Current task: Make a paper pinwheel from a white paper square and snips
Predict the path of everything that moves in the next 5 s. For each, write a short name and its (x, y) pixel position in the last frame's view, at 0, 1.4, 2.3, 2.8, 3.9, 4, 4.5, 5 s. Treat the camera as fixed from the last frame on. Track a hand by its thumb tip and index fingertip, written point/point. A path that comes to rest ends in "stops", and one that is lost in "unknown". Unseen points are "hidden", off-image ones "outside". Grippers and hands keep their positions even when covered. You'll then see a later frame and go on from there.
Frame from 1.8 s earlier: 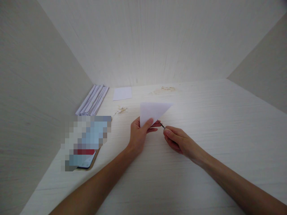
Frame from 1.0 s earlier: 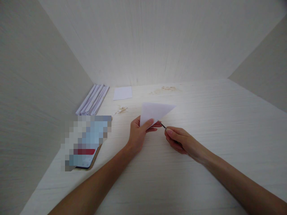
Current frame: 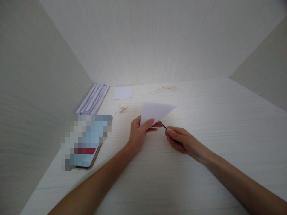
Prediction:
white creased paper square: (154, 111) (154, 112) (164, 119) (167, 121) (172, 130) (172, 131) (173, 134) (168, 128)
metal thread snips: (171, 133) (171, 133) (189, 118) (190, 118) (192, 115) stops
left hand: (155, 118)/(155, 118) (155, 119)/(155, 119) (164, 126)/(162, 124) (159, 121)/(166, 130) (167, 137)/(171, 126) (168, 140)/(171, 125) (166, 131)/(169, 125) (167, 131)/(163, 133)
right hand: (164, 129)/(171, 140) (165, 130)/(172, 141) (185, 111)/(184, 124) (185, 111)/(188, 126) (182, 116)/(182, 115) (180, 118)/(180, 115) (175, 123)/(176, 119) (175, 117)/(179, 123)

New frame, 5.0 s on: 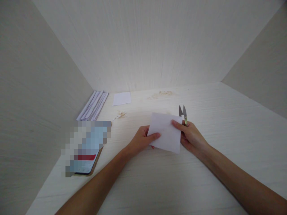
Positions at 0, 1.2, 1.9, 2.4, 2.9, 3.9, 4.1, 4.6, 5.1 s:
white creased paper square: (165, 132) (168, 125) (161, 125) (160, 125) (160, 127) (166, 148) (167, 149) (162, 131) (160, 122)
left hand: (164, 134)/(161, 136) (156, 127)/(151, 131) (144, 117)/(143, 122) (142, 115)/(142, 119) (142, 116)/(143, 119) (157, 133)/(158, 130) (157, 134)/(160, 129) (147, 121)/(154, 123) (162, 137)/(161, 131)
right hand: (171, 121)/(175, 126) (176, 118)/(185, 126) (178, 126)/(183, 127) (178, 125)/(184, 127) (179, 125)/(185, 128) (174, 130)/(182, 133) (174, 131)/(182, 135) (180, 120)/(183, 125) (179, 118)/(183, 124)

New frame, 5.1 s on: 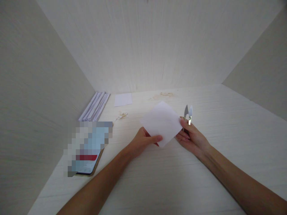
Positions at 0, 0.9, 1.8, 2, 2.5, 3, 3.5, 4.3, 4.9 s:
white creased paper square: (162, 123) (160, 125) (152, 99) (151, 99) (150, 103) stops
metal thread snips: (187, 118) (187, 118) (178, 127) (173, 128) (170, 133) stops
left hand: (163, 138)/(163, 132) (158, 128)/(155, 133) (157, 113)/(155, 113) (158, 112)/(155, 114) (156, 113)/(154, 111) stops
right hand: (180, 119)/(184, 125) (181, 116)/(182, 122) (178, 120)/(169, 129) (173, 124)/(166, 132) (170, 128)/(166, 139) (169, 128)/(167, 140) (169, 128)/(169, 141) stops

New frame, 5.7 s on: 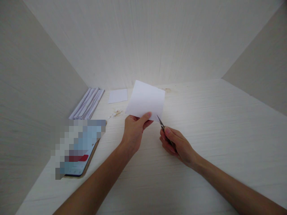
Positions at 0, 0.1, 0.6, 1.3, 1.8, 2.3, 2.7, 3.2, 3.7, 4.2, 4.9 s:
white creased paper square: (146, 102) (146, 102) (146, 101) (147, 102) (150, 104) (153, 104) (152, 105) (151, 108) (153, 105) (154, 106) (156, 108)
left hand: (152, 112)/(150, 109) (152, 112)/(150, 109) (153, 113)/(150, 109) (153, 113)/(151, 110) (156, 115)/(154, 111) (158, 117)/(156, 116) (158, 118)/(156, 116) (153, 114)/(152, 112) (154, 114)/(150, 115) (155, 115)/(152, 116) (158, 117)/(155, 118)
right hand: (164, 127)/(166, 142) (164, 127)/(166, 142) (163, 127)/(167, 141) (162, 127)/(167, 142) (163, 126)/(166, 141) (165, 126)/(167, 140) (164, 125)/(168, 140) (163, 126)/(167, 140) (163, 126)/(168, 139) (164, 126)/(168, 138) (165, 125)/(165, 136)

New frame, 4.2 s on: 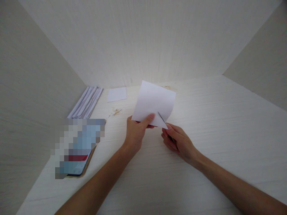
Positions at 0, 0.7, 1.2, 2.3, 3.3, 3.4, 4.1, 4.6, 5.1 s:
white creased paper square: (154, 105) (156, 106) (157, 106) (141, 96) (147, 97) stops
left hand: (155, 114)/(152, 114) (158, 115)/(155, 117) (158, 116)/(155, 117) (139, 109)/(136, 114) (156, 111)/(155, 112) (156, 111)/(155, 112) (157, 112)/(155, 113) stops

